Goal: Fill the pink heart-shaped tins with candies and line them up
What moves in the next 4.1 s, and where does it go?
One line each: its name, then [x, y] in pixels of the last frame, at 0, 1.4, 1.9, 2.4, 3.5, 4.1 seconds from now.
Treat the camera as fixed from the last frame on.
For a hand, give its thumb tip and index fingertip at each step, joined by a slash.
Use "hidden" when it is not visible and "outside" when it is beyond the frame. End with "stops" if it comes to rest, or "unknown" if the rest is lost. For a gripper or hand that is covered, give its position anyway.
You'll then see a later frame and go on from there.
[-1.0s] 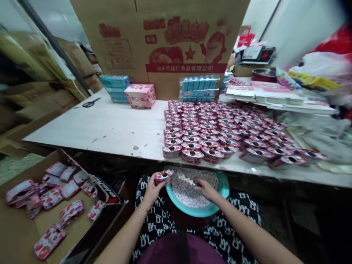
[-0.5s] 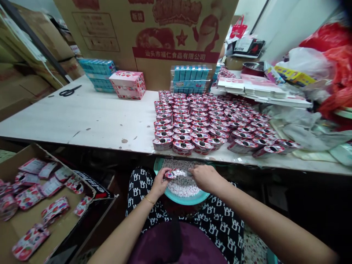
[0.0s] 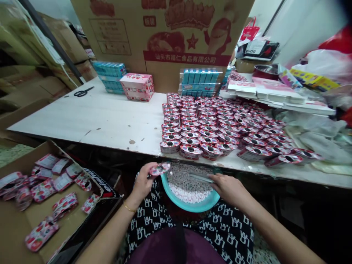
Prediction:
pink patterned tin: [159, 169] [154, 130] stops
pink patterned tin: [90, 203] [90, 203] [116, 196] [151, 186] [165, 174] [176, 178]
metal candy scoop: [201, 178] [188, 181] [189, 179] [191, 180] [187, 181] [190, 179]
right hand: [213, 183]/[207, 178] [192, 190]/[191, 183] [189, 183]/[184, 179] [196, 187]/[191, 180] [189, 185]/[185, 179] [202, 184]/[197, 179]

